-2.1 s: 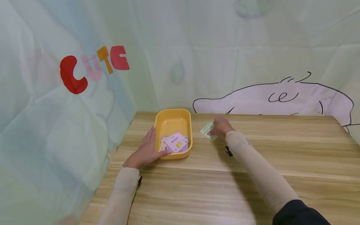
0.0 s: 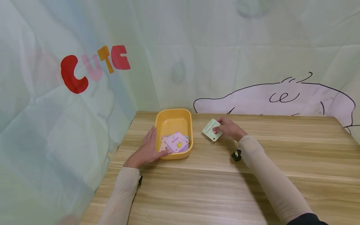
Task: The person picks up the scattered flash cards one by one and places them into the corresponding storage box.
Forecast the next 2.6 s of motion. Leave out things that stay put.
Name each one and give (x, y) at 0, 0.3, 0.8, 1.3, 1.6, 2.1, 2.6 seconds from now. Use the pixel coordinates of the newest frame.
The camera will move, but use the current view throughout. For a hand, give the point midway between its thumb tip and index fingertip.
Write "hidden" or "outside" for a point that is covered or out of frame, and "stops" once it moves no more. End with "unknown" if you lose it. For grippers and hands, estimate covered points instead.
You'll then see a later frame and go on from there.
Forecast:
light green flash card: (213, 130) (213, 128) (212, 128) (207, 125) (203, 126) (195, 127) (192, 129)
right hand: (206, 127) (207, 126) (206, 126) (200, 123) (195, 123) (189, 126) (186, 127)

